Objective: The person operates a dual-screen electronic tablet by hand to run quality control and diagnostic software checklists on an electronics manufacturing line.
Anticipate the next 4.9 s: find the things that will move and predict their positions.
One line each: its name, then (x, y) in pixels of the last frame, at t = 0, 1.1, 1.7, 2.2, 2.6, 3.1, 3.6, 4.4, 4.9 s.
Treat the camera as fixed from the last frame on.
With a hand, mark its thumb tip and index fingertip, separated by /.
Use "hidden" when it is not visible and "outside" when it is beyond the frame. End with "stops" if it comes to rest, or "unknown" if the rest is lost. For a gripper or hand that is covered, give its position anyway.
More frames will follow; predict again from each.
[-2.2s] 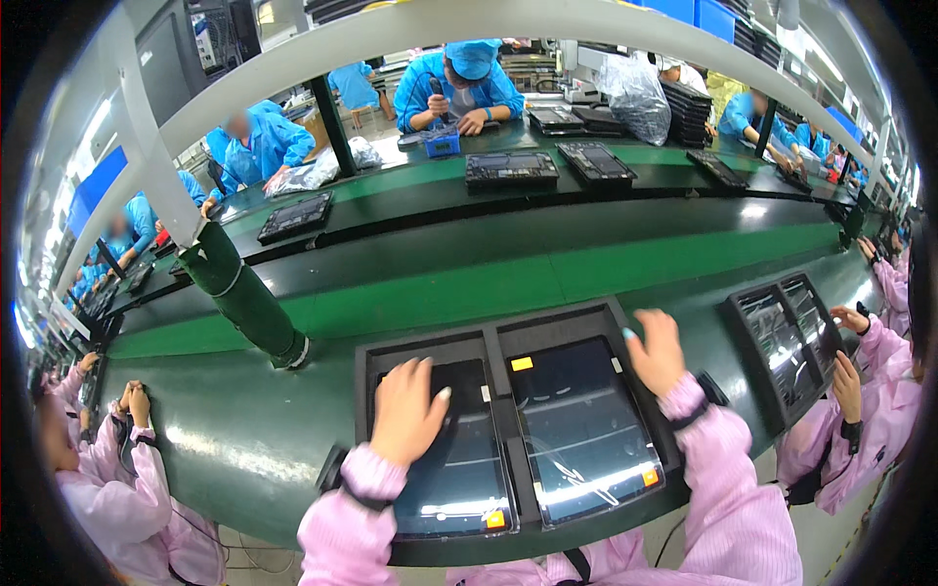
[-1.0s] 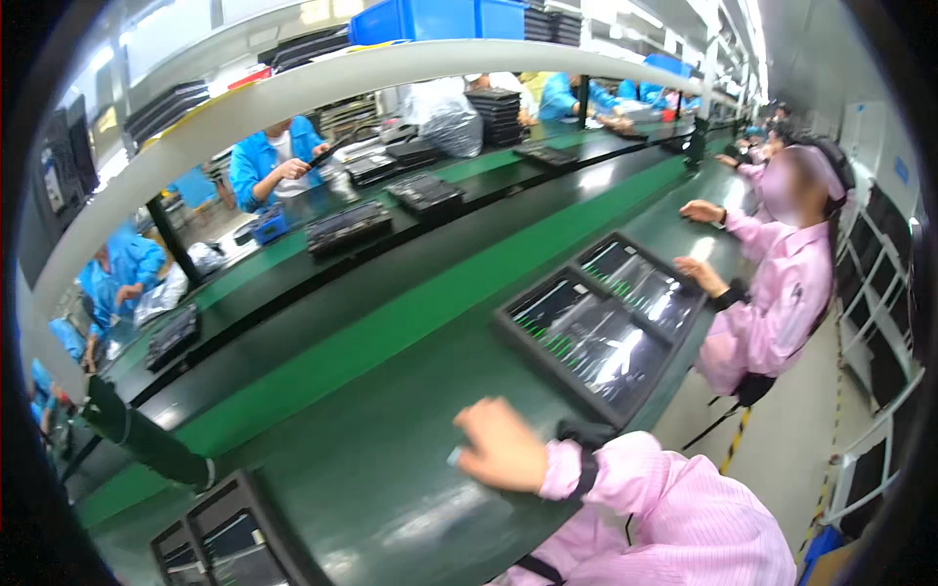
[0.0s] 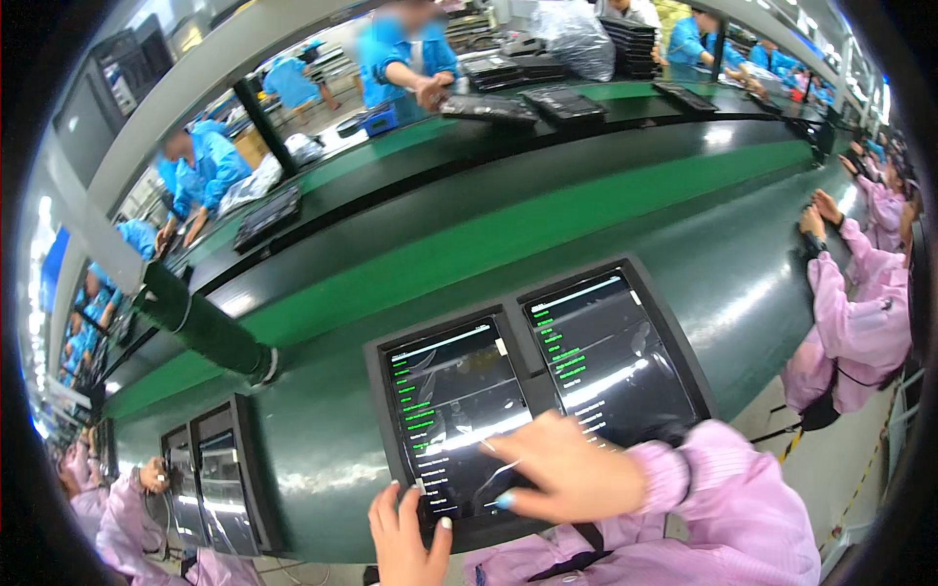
black tablet: (457, 420) (461, 425) (456, 424) (456, 424) (456, 424) (457, 424) (454, 430) (451, 466) (444, 464)
black tablet: (610, 359) (599, 374) (595, 374) (595, 374) (595, 374) (600, 367) (597, 373) (605, 396) (602, 396)
left hand: (442, 523)/(412, 486) (401, 478)/(390, 445) (420, 471)/(419, 441) (456, 475)/(454, 436) (515, 443)/(524, 422) (533, 430)/(525, 424) (528, 427)/(509, 425) (509, 490)/(521, 473) (509, 500)/(518, 474)
right hand: (514, 491)/(496, 439) (627, 383)/(617, 374) (627, 377)/(618, 369) (654, 361)/(654, 350) (640, 380)/(657, 360) (679, 346)/(661, 353) (658, 349)/(638, 351) (665, 373)/(644, 380) (664, 381)/(645, 391)

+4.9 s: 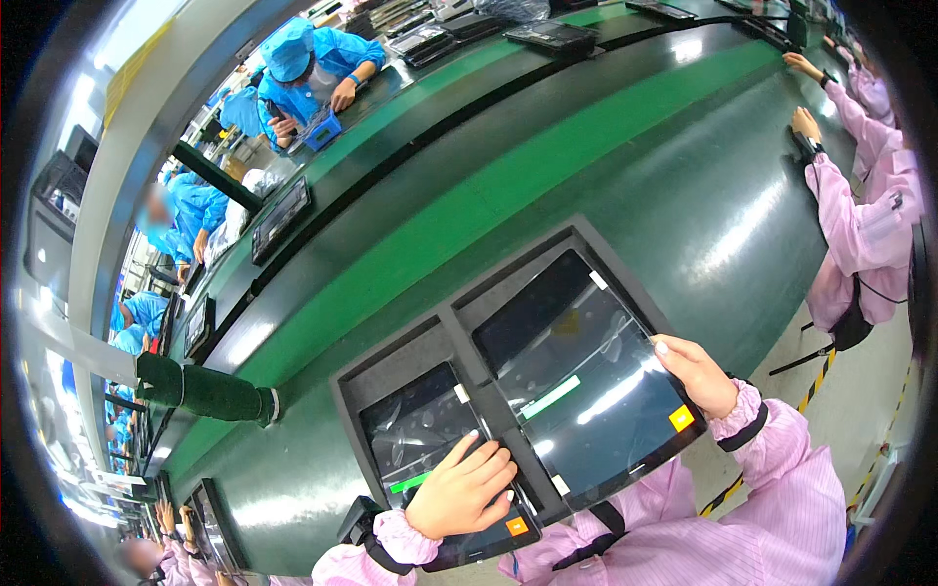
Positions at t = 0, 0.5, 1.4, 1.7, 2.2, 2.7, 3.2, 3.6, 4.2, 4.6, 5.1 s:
left hand: (507, 495)/(513, 468) (495, 494)/(502, 472) (502, 485)/(505, 466) (401, 434)/(404, 420) (391, 401)/(398, 392) (402, 408)/(401, 390) (402, 401)/(401, 388) (433, 384)/(432, 370) (436, 442)/(438, 415) (454, 499)/(457, 468) (454, 522)/(443, 489)
right hand: (657, 346)/(638, 358) (643, 351)/(622, 365) (658, 346)/(642, 349) (644, 282)/(631, 278) (522, 305)/(517, 299) (502, 325)/(497, 316) (546, 288)/(535, 285) (551, 279)/(543, 285) (596, 322)/(582, 319) (653, 378)/(634, 367) (625, 492)/(618, 464)

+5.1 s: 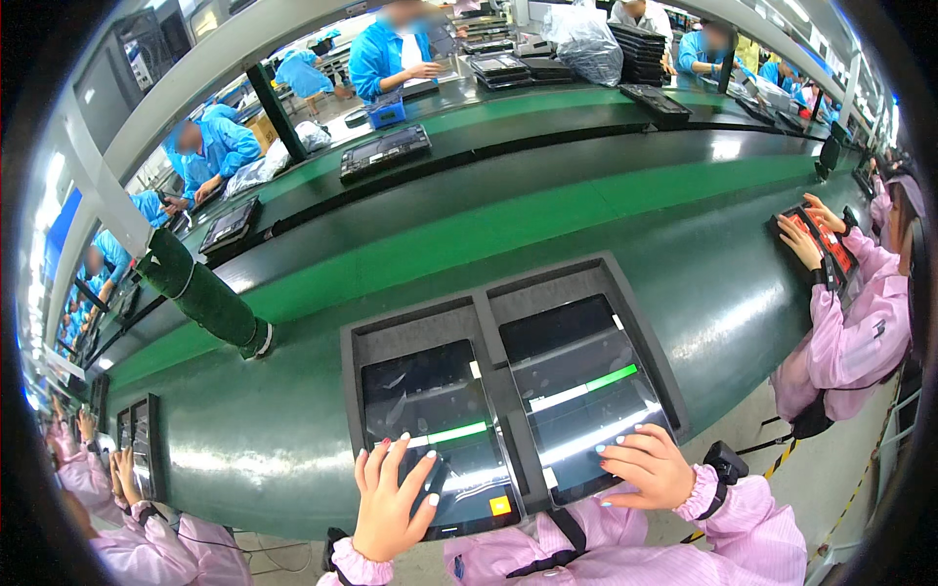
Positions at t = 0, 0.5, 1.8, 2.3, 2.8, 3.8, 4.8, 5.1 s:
left hand: (432, 502)/(431, 464) (432, 542)/(371, 485) (480, 523)/(450, 481) (446, 530)/(472, 526) (460, 525)/(471, 525) (474, 539)/(457, 551) (455, 535)/(415, 509) (452, 542)/(403, 513)
right hand: (607, 499)/(608, 466) (574, 500)/(573, 456) (612, 476)/(621, 430) (615, 476)/(624, 430) (615, 476)/(626, 434) (520, 515)/(513, 508) (621, 486)/(629, 444) (582, 506)/(586, 465)

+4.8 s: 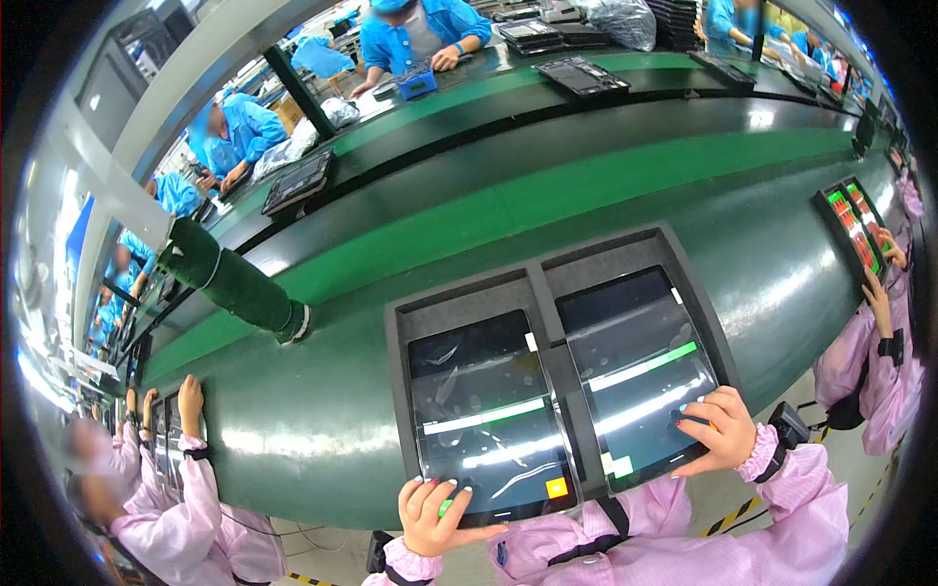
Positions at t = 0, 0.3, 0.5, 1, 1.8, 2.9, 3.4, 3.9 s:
black foam tray: (557, 359) (557, 359) (557, 359) (557, 359) (558, 370) (538, 366) (534, 371) (477, 401)
black tablet: (485, 415) (485, 415) (485, 415) (485, 415) (488, 421) (464, 423) (458, 429) (396, 439)
black tablet: (642, 371) (642, 371) (642, 371) (642, 371) (641, 371) (624, 355) (624, 351) (597, 406)
left hand: (503, 522)/(465, 496) (499, 528)/(452, 501) (479, 532)/(425, 507) (470, 532)/(431, 519) (420, 455)/(387, 412) (398, 473)/(362, 420) (393, 471)/(359, 428) (379, 466)/(350, 427)
right hand: (674, 470)/(686, 426) (634, 490)/(642, 448) (636, 491)/(647, 445) (636, 489)/(646, 443) (740, 335)/(729, 307) (710, 404)/(705, 376) (705, 423)/(694, 394) (726, 371)/(723, 348)

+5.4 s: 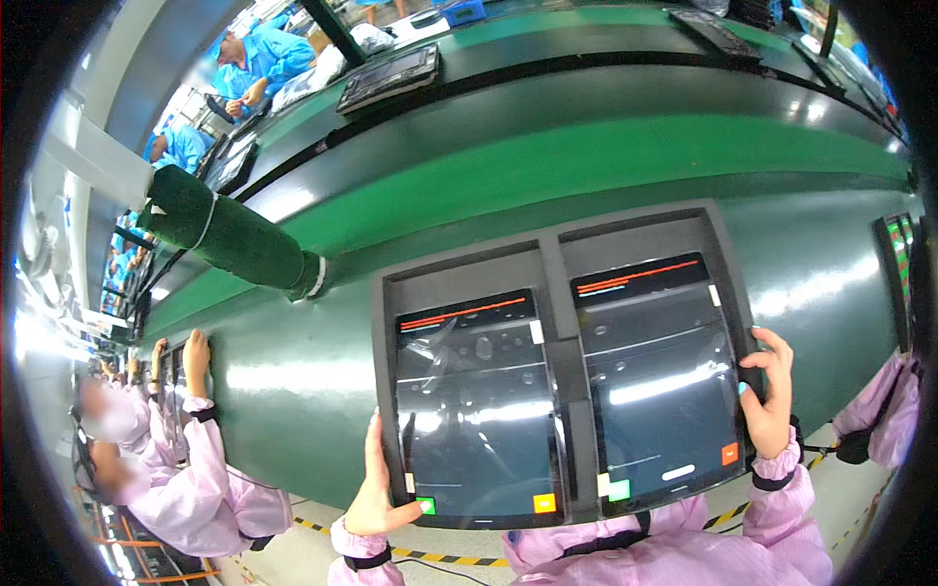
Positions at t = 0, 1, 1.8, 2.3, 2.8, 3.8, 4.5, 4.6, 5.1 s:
left hand: (423, 510)/(370, 416) (440, 330)/(443, 299) (436, 334)/(439, 304) (397, 394)/(387, 351) (405, 446)/(371, 397) (413, 497)/(377, 409) (493, 317)/(493, 288) (518, 308)/(514, 298) (517, 305)/(514, 292)
right hand: (753, 396)/(750, 370) (639, 512)/(620, 505) (626, 502)/(614, 476) (670, 483)/(659, 470) (708, 471)/(694, 461) unknown

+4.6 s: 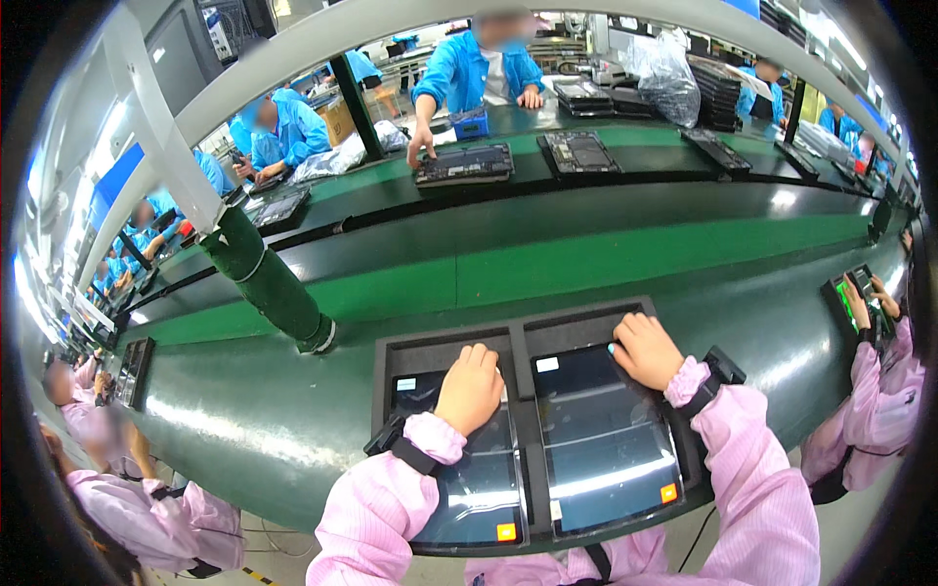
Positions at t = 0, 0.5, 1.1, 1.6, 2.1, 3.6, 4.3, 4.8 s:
black foam tray: (525, 419) (525, 419) (525, 419) (530, 418) (384, 454) hidden hidden hidden
black tablet: (457, 457) (457, 457) (457, 457) (456, 453) (326, 481) hidden hidden hidden
black tablet: (604, 437) (604, 437) (604, 437) (609, 429) (451, 475) hidden hidden hidden
left hand: (496, 374)/(493, 366) (495, 372)/(494, 362) (498, 374)/(499, 361) (378, 482)/(370, 460) (250, 539)/(250, 517) (449, 398)/(439, 376) (428, 344)/(445, 357) (486, 374)/(480, 382)
right hand: (614, 352)/(621, 341) (614, 347)/(622, 338) (613, 346)/(621, 337) (685, 424)/(693, 417) (515, 501)/(535, 478) (654, 341)/(648, 341) stops

